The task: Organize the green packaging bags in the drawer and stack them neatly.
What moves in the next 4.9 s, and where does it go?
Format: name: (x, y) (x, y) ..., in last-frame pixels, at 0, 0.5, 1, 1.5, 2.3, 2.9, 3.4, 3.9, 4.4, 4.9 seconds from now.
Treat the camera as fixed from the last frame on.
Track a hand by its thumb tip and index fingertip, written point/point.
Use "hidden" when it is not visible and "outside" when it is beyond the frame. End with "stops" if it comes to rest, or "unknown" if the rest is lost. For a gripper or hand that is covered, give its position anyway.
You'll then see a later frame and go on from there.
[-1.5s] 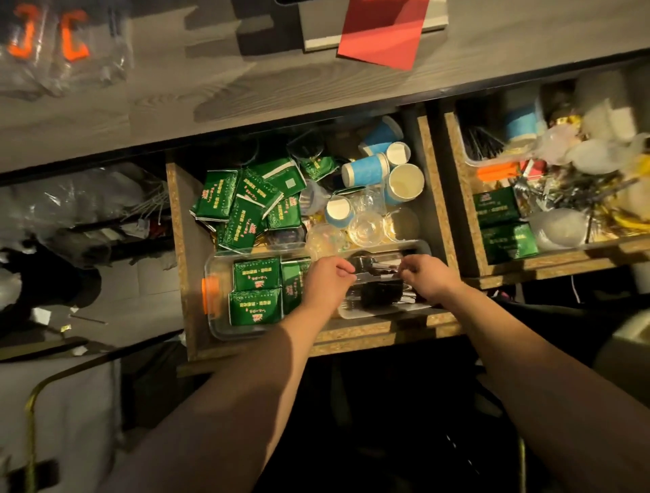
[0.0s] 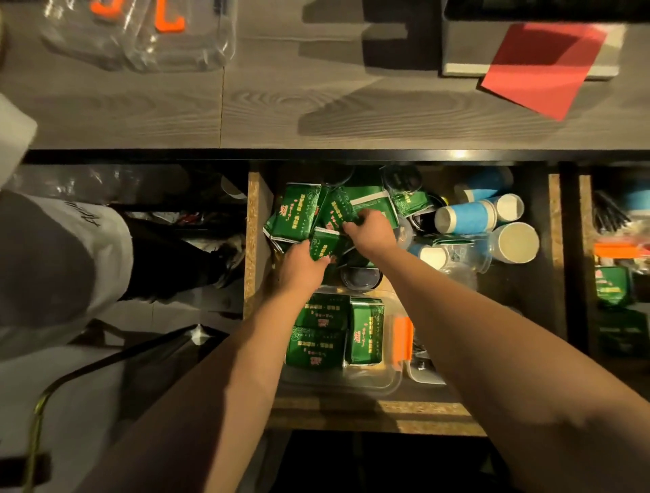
stack of green packets: (324, 245) (328, 257) (327, 271) (346, 313) (303, 257) (296, 257) (301, 256) (328, 258) (344, 263) (356, 246)
green packet: (338, 208) (405, 238) (434, 280) (377, 313) hidden hidden hidden hidden hidden hidden
pair of green packets: (373, 205) hidden hidden hidden (364, 220) (362, 219) (396, 239) (396, 251) (366, 241) (440, 218)
left hand: (327, 254)/(314, 246) (326, 245)/(291, 228) (323, 254)/(298, 224) (347, 266)/(339, 251) (300, 239)/(280, 231) (297, 236)/(285, 231) (298, 243)/(297, 242) (334, 241)/(309, 227) (343, 218)/(327, 217) (341, 231)/(319, 215)
right hand: (346, 222)/(355, 222) (421, 234)/(422, 229) (472, 272)/(477, 245) (389, 268)/(404, 246) (376, 225)/(396, 223) (375, 221)/(381, 228) (422, 239)/(417, 234) (420, 220)/(413, 218) (375, 251)/(388, 223) (453, 216)/(456, 221)

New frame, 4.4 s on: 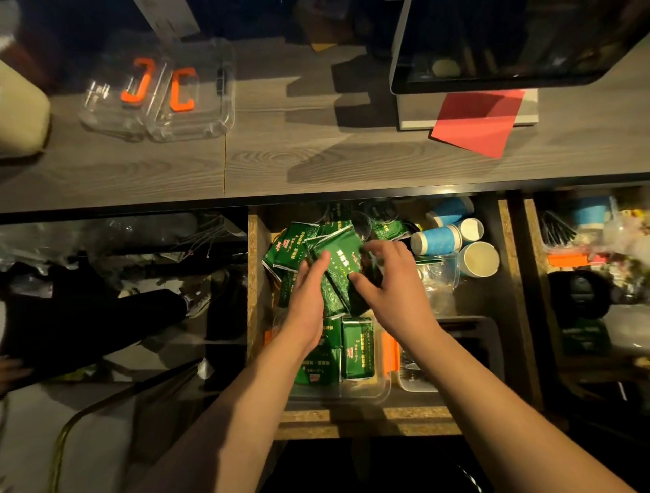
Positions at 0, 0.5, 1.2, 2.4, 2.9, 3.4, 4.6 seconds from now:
stack of green packets: (329, 285) (339, 270) (300, 275) (331, 283) (313, 279) (280, 287) (282, 290)
pair of green packets: (345, 266) (400, 244) hidden hidden hidden hidden hidden
green packet: hidden hidden (356, 263) (360, 280) hidden hidden hidden
left hand: (324, 249)/(314, 248) (325, 259)/(308, 247) (300, 267)/(285, 260) (327, 255)/(318, 251) (317, 264)/(302, 257) (277, 276)/(273, 268) (280, 279)/(277, 271)
right hand: (352, 273)/(361, 251) (407, 242)/(410, 246) (359, 271)/(374, 262) (364, 268)/(363, 259) (353, 248)/(340, 244) (331, 267)/(345, 266) (334, 267)/(347, 263)

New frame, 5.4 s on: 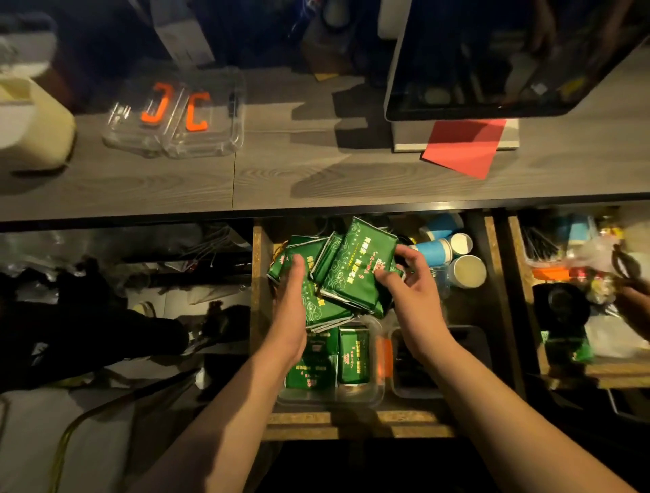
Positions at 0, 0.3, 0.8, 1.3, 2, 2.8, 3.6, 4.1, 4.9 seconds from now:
stack of green packets: (315, 290) (320, 284) (326, 286) (312, 271) (321, 282) (308, 274) (317, 263) (332, 262) (351, 282)
bunch of green packets: (360, 264) (372, 267) (409, 279) (405, 272) (414, 272) (412, 254) (374, 244) (390, 241) (395, 268)
left hand: (303, 252)/(306, 253) (339, 262)/(301, 251) (344, 267)/(313, 250) (326, 248)/(292, 243) (341, 263)/(317, 251) (327, 262)/(307, 250) (336, 244)/(308, 238) (358, 248)/(328, 237) (343, 239)/(359, 250)
right hand: (378, 275)/(387, 252) (382, 262)/(398, 247) (421, 271)/(429, 268) (417, 274)/(406, 257) (423, 261)/(420, 254) (422, 242)/(421, 239) (386, 253)/(396, 244) (390, 243)/(375, 245) (395, 258)/(392, 209)

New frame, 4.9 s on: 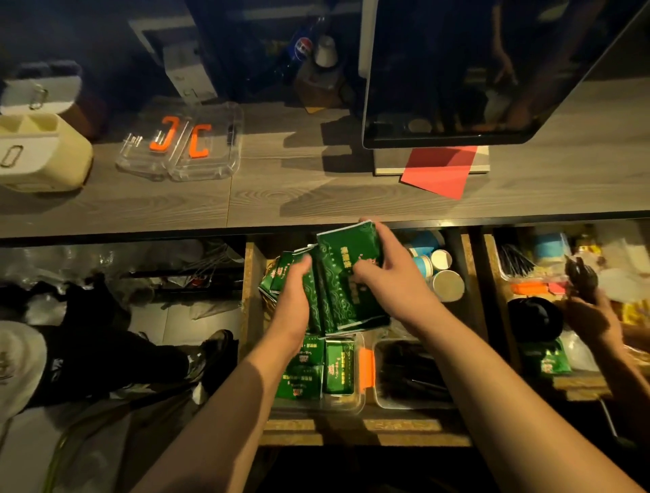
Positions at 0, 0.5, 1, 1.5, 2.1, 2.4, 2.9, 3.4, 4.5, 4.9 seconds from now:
stack of green packets: (317, 290) (344, 296) (332, 345) (310, 393) (323, 370) (325, 383) (335, 370) (336, 363) (342, 369) (342, 369)
left hand: (310, 251)/(330, 263) (340, 260)/(341, 261) (325, 328)/(336, 325) (302, 379)/(293, 342) (322, 405)/(309, 358) (326, 383)/(329, 368) (327, 365)/(313, 351) (334, 360)/(327, 355) (304, 320)/(303, 314) (292, 277)/(283, 270)
right hand: (350, 267)/(350, 226) (341, 273)/(352, 255) (328, 321)/(330, 313) (306, 410)/(313, 376) (317, 380)/(332, 340) (322, 385)/(330, 335) (341, 369)/(351, 351) (343, 376)/(349, 346) (345, 313)/(356, 303) (335, 292)/(345, 278)

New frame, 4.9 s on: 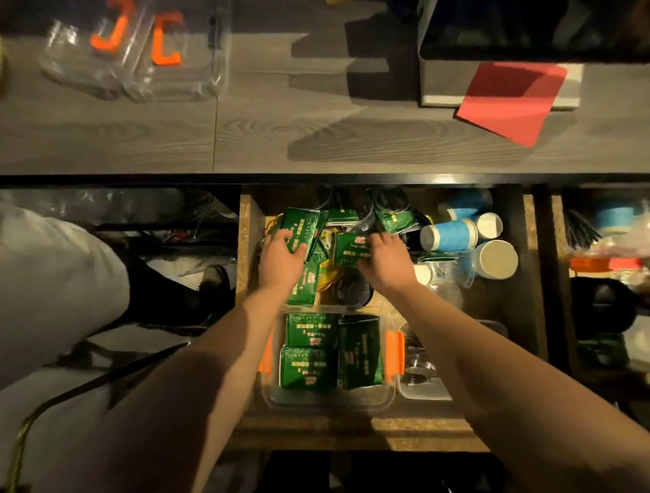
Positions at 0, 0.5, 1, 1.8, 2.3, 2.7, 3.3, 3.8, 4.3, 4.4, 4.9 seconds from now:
small stack of green packets: (301, 231) (305, 233) (306, 240) (339, 351) (325, 313) (321, 288) (356, 368) (375, 332) (362, 340) (367, 348) (316, 328)
green packets: (355, 248) (351, 249) (366, 239) (375, 304) (444, 293) (423, 305) (427, 307) (388, 301) (370, 330) hidden hidden
left hand: (304, 242)/(291, 231) (320, 238)/(284, 227) (315, 244)/(302, 236) (340, 314)/(353, 294) (311, 279)/(311, 285) (329, 291)/(277, 242) (391, 357)/(352, 298) (334, 294)/(367, 278) (310, 292)/(338, 280) (368, 319)/(332, 279) (314, 302)/(294, 283)
right hand: (357, 261)/(369, 244) (362, 257)/(365, 231) (377, 242)/(374, 237) (388, 304)/(388, 302) (453, 299)/(466, 277) (427, 314)/(399, 294) (436, 299)/(422, 289) (398, 305)/(385, 272) (400, 333)/(413, 323) (390, 339)/(406, 308) (350, 313)/(341, 279)

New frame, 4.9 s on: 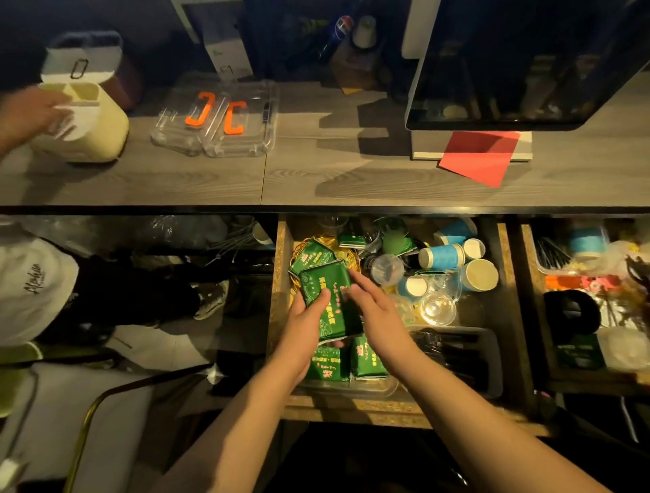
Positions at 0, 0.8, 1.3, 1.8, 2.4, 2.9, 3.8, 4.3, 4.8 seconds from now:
small stack of green packets: (331, 300) (297, 299) (298, 301) (289, 301) (333, 290) (363, 281) (333, 269) (358, 296) (368, 300)
bunch of green packets: (311, 257) (314, 263) (311, 259) (326, 258) (384, 301) (394, 318) (421, 271) (413, 300) (385, 299)
left hand: (331, 280)/(317, 276) (295, 293)/(292, 283) (296, 294)/(291, 281) (287, 295)/(284, 283) (343, 251)/(332, 257) (397, 300)/(378, 284) (348, 267)/(334, 261) (376, 278)/(370, 271) (343, 257)/(348, 252)
right hand: (354, 288)/(349, 269) (319, 283)/(340, 265) (310, 269)/(330, 259) (328, 259)/(336, 255) (388, 291)/(385, 275) (411, 241)/(425, 266) (444, 264)/(452, 263) (417, 274)/(420, 251) (374, 279)/(388, 280)

